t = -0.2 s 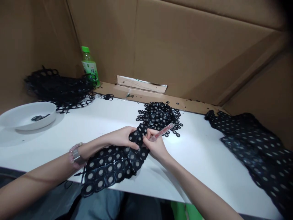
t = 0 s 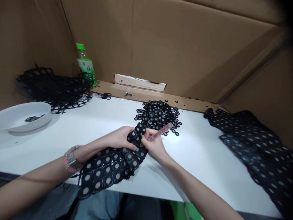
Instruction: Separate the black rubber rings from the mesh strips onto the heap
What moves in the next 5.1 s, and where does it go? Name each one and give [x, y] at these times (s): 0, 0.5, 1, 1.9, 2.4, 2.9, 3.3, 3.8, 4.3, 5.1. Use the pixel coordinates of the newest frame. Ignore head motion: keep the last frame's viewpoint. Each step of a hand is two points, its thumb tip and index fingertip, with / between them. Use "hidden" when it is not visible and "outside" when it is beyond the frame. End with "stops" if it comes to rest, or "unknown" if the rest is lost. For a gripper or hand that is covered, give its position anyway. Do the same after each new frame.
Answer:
pink pen-shaped craft knife: [160, 132] [158, 135] [161, 131] [160, 131] [159, 131] [158, 133] [159, 127] [157, 128] [153, 130] [166, 127]
left hand: [137, 149]/[137, 140] [136, 147]/[141, 141] [135, 144]/[142, 135] [134, 148]/[141, 135] [134, 148]/[141, 135] [134, 148]/[143, 134] [134, 138]/[131, 136] [134, 137]/[134, 135] [134, 138]/[135, 136] [136, 139]/[136, 136]
right hand: [143, 137]/[149, 141] [142, 139]/[149, 143] [143, 136]/[151, 139] [141, 138]/[148, 141] [140, 138]/[148, 142] [140, 140]/[148, 144] [141, 131]/[147, 135] [140, 132]/[146, 136] [139, 133]/[145, 138] [147, 124]/[152, 131]

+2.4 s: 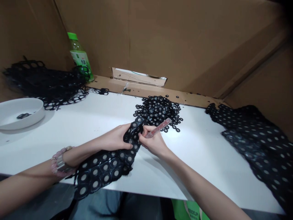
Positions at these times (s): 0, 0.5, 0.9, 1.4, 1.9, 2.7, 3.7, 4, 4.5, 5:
black rubber mesh strip with rings: [112, 163] [112, 160] [113, 158] [112, 159] [112, 159] [114, 157] [112, 158] [112, 158] [112, 158] [108, 138]
pink pen-shaped craft knife: [159, 128] [158, 130] [159, 123] [157, 124] [153, 127] [166, 124] [158, 125] [157, 126] [162, 126] [197, 118]
left hand: [133, 145]/[140, 132] [133, 146]/[142, 131] [133, 135]/[130, 133] [133, 135]/[133, 132] [133, 135]/[134, 133] [135, 136]/[135, 133] [135, 136]/[135, 133] [136, 135]/[136, 132] [134, 134]/[134, 131] [109, 108]/[108, 107]
right hand: [139, 135]/[147, 139] [139, 137]/[147, 141] [140, 128]/[146, 132] [139, 129]/[145, 133] [138, 130]/[144, 135] [146, 120]/[152, 128] [141, 128]/[147, 134] [141, 128]/[147, 134] [149, 121]/[155, 129] [194, 101]/[186, 111]

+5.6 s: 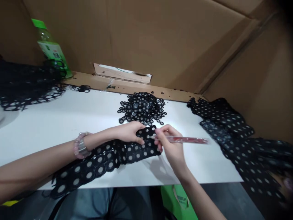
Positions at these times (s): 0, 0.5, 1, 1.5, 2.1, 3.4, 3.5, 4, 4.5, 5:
black rubber mesh strip with rings: [112, 156] [111, 156] [111, 157] [112, 157] [109, 164] [109, 168] [109, 165] [107, 162] [108, 161] [108, 160]
pink pen-shaped craft knife: [179, 139] [174, 142] [171, 142] [171, 140] [177, 146] [174, 150] [174, 146] [186, 129] [160, 127] [161, 127]
left hand: [146, 144]/[142, 138] [146, 144]/[143, 138] [145, 143]/[144, 139] [145, 142]/[146, 138] [147, 156]/[149, 140] [147, 151]/[149, 142] [147, 145]/[146, 140] [142, 131]/[134, 134] [140, 129]/[134, 133] [141, 128]/[134, 132]
right hand: [157, 129]/[161, 135] [152, 141]/[159, 145] [151, 141]/[158, 145] [152, 138]/[159, 144] [153, 144]/[161, 150] [151, 147]/[159, 154] [151, 147]/[160, 152] [163, 130]/[173, 134] [146, 123]/[152, 128] [145, 125]/[151, 129]

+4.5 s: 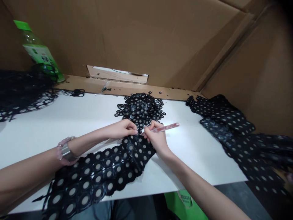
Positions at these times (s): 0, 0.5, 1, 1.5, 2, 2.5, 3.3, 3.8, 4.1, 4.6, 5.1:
pink pen-shaped craft knife: [160, 130] [161, 129] [163, 129] [165, 131] [164, 132] [169, 132] [169, 136] [165, 139] [169, 136] [171, 136] [170, 139]
left hand: [139, 133]/[133, 137] [140, 132]/[133, 136] [141, 130]/[134, 135] [140, 139]/[135, 131] [141, 138]/[135, 129] [140, 136]/[134, 129] [142, 141]/[142, 129] [144, 140]/[140, 131] [143, 138]/[139, 130] [146, 139]/[143, 129] [144, 149]/[145, 124]
right hand: [145, 126]/[152, 131] [144, 128]/[151, 132] [146, 127]/[152, 132] [147, 133]/[152, 136] [146, 132]/[152, 136] [151, 132]/[157, 136] [149, 138]/[155, 141] [148, 139]/[154, 144] [151, 136]/[158, 140] [151, 137]/[159, 140] [148, 140]/[156, 144]

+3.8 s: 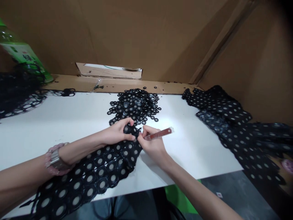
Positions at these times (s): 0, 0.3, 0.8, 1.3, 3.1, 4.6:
black rubber mesh strip with rings: [93, 171] [94, 171] [94, 169] [93, 170] [107, 167] [111, 154]
pink pen-shaped craft knife: [158, 134] [163, 131] [164, 131] [164, 134] [168, 175] [110, 118]
left hand: [136, 136]/[133, 128] [136, 135]/[132, 127] [139, 136]/[136, 126] [136, 146]/[138, 120] [130, 95]/[127, 92] [81, 139]/[74, 145]
right hand: [141, 136]/[147, 140] [144, 132]/[151, 136] [144, 134]/[152, 136] [141, 137]/[149, 140] [140, 155]/[157, 158] [93, 114]/[101, 122]

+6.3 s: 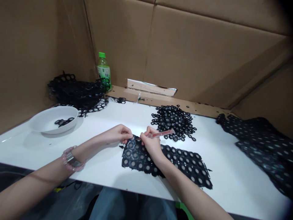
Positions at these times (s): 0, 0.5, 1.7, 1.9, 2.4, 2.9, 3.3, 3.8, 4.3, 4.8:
pink pen-shaped craft knife: [160, 134] [155, 136] [156, 136] [153, 138] [163, 134] [157, 138] [152, 142] [156, 139] [152, 140] [150, 142]
left hand: [135, 137]/[131, 142] [135, 137]/[132, 142] [134, 142]/[132, 133] [135, 141]/[131, 131] [133, 147]/[135, 135] [131, 142]/[131, 131] [133, 141]/[129, 131] [134, 135]/[129, 132] [126, 151]/[127, 138] [128, 149]/[126, 136]
right hand: [141, 134]/[147, 137] [138, 136]/[143, 140] [138, 139]/[143, 142] [138, 139]/[143, 142] [143, 137]/[149, 140] [137, 139]/[144, 142] [135, 142]/[140, 146] [137, 138]/[145, 142] [134, 146]/[140, 147] [133, 146]/[138, 148]

